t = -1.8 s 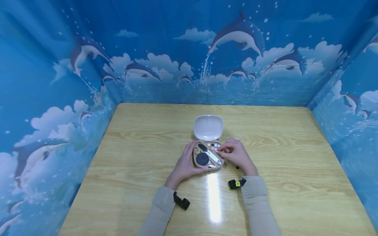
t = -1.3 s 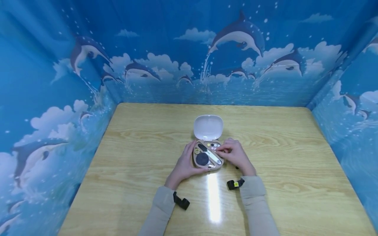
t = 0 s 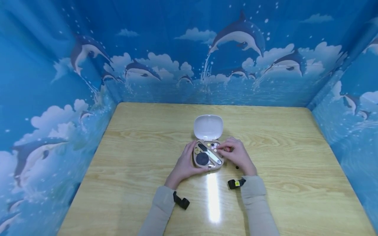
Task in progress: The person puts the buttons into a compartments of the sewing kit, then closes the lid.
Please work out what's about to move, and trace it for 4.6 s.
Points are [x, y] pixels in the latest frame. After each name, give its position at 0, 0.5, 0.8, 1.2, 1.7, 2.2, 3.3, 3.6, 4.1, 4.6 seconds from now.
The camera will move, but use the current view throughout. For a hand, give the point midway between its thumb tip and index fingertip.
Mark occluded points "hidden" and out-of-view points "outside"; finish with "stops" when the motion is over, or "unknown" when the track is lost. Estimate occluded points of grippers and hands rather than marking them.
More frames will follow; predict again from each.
white button: [235, 158] [235, 158] [235, 158] [235, 158] [235, 158] [235, 158] [235, 157] [234, 155] [233, 153] [228, 148]
right hand: [217, 150] [228, 149] [234, 150] [237, 155] [236, 159] [236, 159] [236, 158] [236, 157] [234, 154] [229, 149]

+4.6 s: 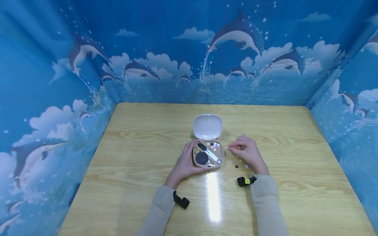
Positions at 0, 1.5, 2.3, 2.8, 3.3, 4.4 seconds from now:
white button: [227, 147] [217, 147] stops
right hand: [229, 148] [217, 149] [217, 148] [217, 147] [222, 145] [240, 154]

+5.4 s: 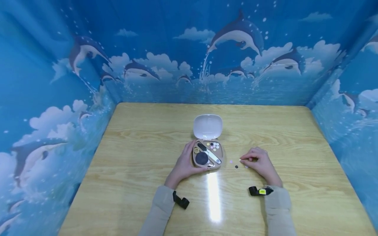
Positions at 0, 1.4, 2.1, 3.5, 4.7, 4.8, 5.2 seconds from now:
pale yellow button: [240, 161] [237, 155] [229, 150] [217, 150] stops
right hand: [242, 161] [239, 156] [230, 150] [217, 150] [223, 148] [225, 148] [231, 152]

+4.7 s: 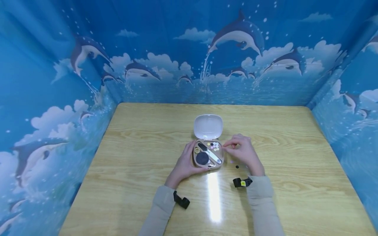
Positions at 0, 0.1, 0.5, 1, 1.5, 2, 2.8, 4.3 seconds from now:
pink button: [232, 161] [232, 161] [232, 161] [232, 161] [232, 161] [232, 161] [232, 161] [227, 153]
right hand: [224, 148] [225, 148] [231, 152] [233, 159] [232, 162] [232, 163] [232, 162] [228, 153]

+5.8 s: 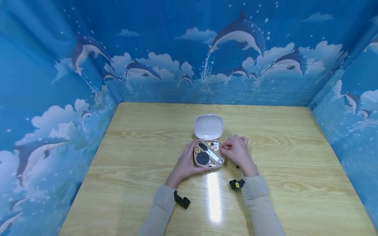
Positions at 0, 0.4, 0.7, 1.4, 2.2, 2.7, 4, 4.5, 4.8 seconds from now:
right hand: [220, 149] [219, 146] [220, 145] [231, 146] [240, 159] [237, 166] [238, 166] [238, 164] [238, 162]

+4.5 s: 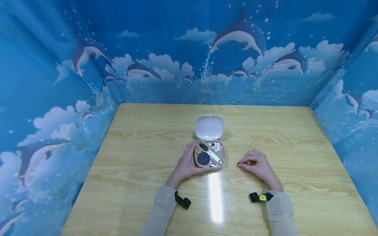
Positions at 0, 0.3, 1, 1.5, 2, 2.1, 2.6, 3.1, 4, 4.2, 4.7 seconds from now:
black button: [238, 164] [238, 161] [230, 154] [223, 150] [219, 152] stops
right hand: [239, 165] [239, 162] [231, 154] [224, 151] [219, 152] [219, 152] [219, 153] [219, 153] [234, 150] [239, 151] [247, 157]

